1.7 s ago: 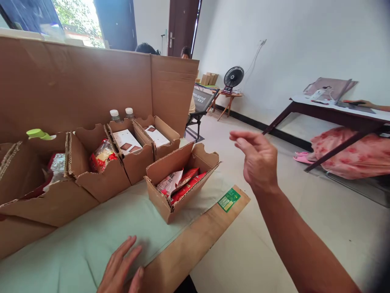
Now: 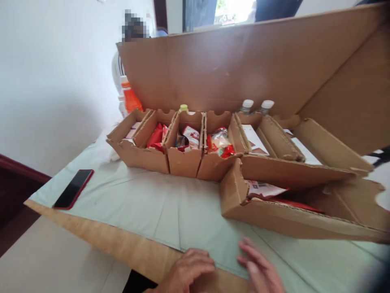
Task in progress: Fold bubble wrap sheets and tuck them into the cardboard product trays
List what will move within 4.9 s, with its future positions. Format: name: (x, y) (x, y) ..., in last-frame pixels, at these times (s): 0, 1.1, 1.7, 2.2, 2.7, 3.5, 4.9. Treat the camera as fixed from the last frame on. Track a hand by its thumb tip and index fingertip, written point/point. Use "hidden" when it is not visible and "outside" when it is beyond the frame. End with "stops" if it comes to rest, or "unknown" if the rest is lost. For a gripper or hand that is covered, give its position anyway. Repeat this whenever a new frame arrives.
bubble wrap sheet: hidden hidden (186, 240) (185, 236) (183, 235) (186, 257) (189, 239)
right hand: (249, 263)/(246, 252) (163, 246)/(167, 210) (249, 265)/(248, 251) (191, 251)/(191, 229) (215, 233)/(214, 223) (200, 289)/(193, 270) (198, 269)/(192, 253)

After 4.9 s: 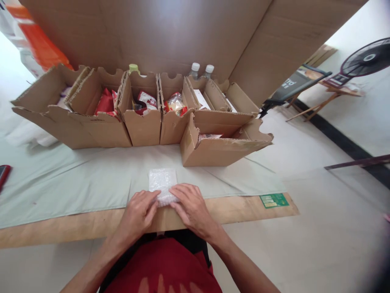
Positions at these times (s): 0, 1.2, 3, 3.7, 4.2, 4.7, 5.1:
cardboard tray with red snack packets: (222, 140) (222, 140) (222, 140) (222, 140) (206, 168) (229, 103) (248, 89)
bubble wrap sheet: (163, 188) (243, 174) hidden (232, 137) (219, 150) (248, 98) (259, 82)
left hand: (155, 200)/(161, 193) (194, 176)/(190, 149) (199, 155)/(213, 150) (199, 159)/(184, 138) (174, 183)/(166, 166) (175, 137)/(160, 127) (182, 131)/(161, 120)
right hand: (173, 203)/(167, 196) (273, 179)/(254, 169) (224, 139)/(227, 142) (250, 157)/(252, 145) (235, 172)/(229, 158) (281, 124)/(264, 115) (307, 106)/(278, 101)

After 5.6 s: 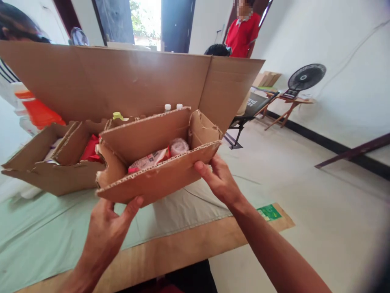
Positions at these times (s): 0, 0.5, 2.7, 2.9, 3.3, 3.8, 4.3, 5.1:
cardboard tray with red snack packets: (160, 160) (231, 169) (216, 137) stops
bubble wrap sheet: (179, 147) (231, 163) hidden hidden hidden hidden hidden hidden
bubble wrap sheet: hidden hidden outside outside (117, 218) (128, 228) (134, 205) outside
left hand: (145, 192)/(135, 188) (228, 217)/(212, 184) outside (2, 229)/(15, 226) (99, 222)/(115, 216) (125, 223)/(124, 208) (103, 223)/(105, 218) (32, 223)/(38, 219)
right hand: (202, 163)/(195, 149) (260, 165)/(250, 155) unknown

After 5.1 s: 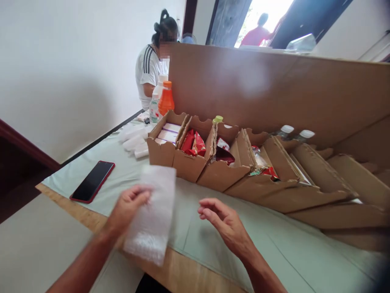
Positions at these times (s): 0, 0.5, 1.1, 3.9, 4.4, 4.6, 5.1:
cardboard tray with red snack packets: (370, 232) (370, 232) (370, 232) (370, 232) (370, 232) (370, 232) outside
cardboard tray with white box: (344, 194) (344, 194) (344, 194) (349, 255) (350, 256) (371, 264) outside
bubble wrap sheet: (152, 213) (137, 163) stops
long bubble wrap sheet: hidden hidden (124, 139) (293, 271) stops
left hand: (152, 194)/(151, 191) (134, 121)/(135, 125) (121, 137)/(118, 138) unknown
right hand: (201, 209)/(197, 208) (214, 221)/(210, 224) (212, 219)/(208, 221) outside outside outside unknown

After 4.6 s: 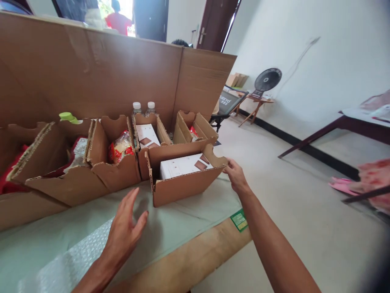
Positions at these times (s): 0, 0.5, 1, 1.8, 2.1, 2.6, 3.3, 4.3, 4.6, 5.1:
cardboard tray with white box: (185, 173) (186, 172) (186, 172) (176, 171) stops
long bubble wrap sheet: (76, 262) (76, 262) (76, 262) (76, 262) (93, 253) (58, 285) (108, 255) outside outside (98, 257)
left hand: (143, 210)/(139, 189) (159, 208)/(145, 185) (145, 229)/(144, 207) (69, 278)/(48, 260) (73, 271)/(65, 271) unknown

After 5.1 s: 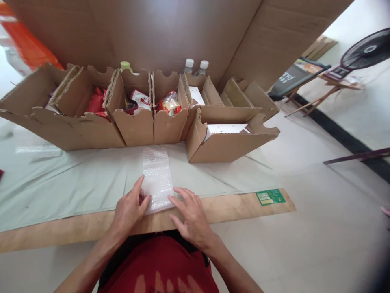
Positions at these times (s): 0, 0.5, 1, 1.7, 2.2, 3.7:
long bubble wrap sheet: (157, 181) (154, 179) (154, 177) (147, 184) (187, 189) (207, 138)
left hand: (146, 193)/(142, 176) (146, 203)/(149, 191) (145, 194)/(150, 186) (147, 186)/(148, 179) (171, 193)/(167, 177) (202, 142)/(211, 121)
right hand: (175, 211)/(168, 199) (168, 197)/(163, 192) (164, 191)/(160, 185) (158, 185)/(155, 181) (205, 184)/(202, 180) (208, 125)/(204, 128)

